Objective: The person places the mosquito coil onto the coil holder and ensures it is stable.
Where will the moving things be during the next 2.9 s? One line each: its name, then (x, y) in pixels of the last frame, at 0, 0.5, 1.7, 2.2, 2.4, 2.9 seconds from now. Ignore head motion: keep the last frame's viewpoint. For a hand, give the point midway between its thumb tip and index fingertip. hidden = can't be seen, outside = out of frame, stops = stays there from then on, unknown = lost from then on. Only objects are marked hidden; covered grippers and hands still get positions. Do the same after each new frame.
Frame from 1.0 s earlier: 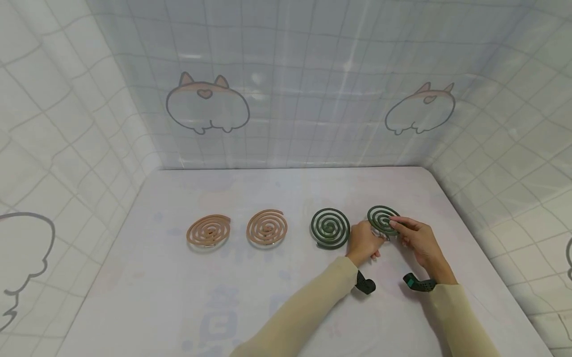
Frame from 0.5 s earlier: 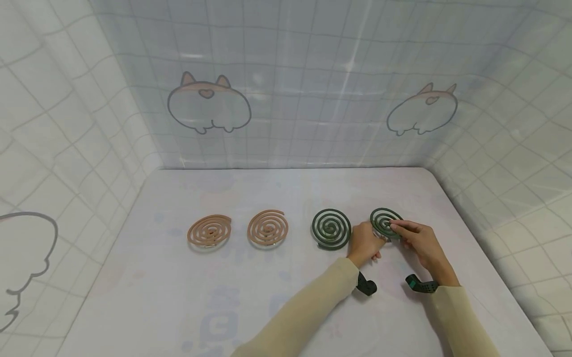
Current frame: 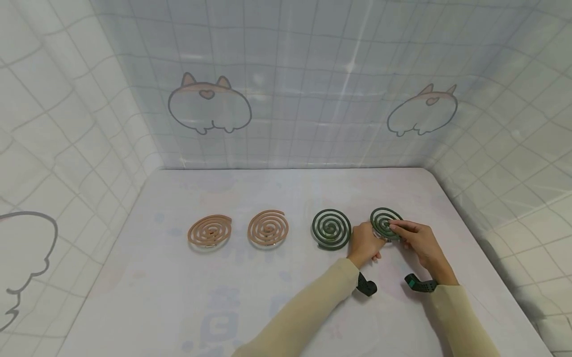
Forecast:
left hand: (378, 239) (378, 239) (379, 238) (375, 234) (375, 232) (378, 228)

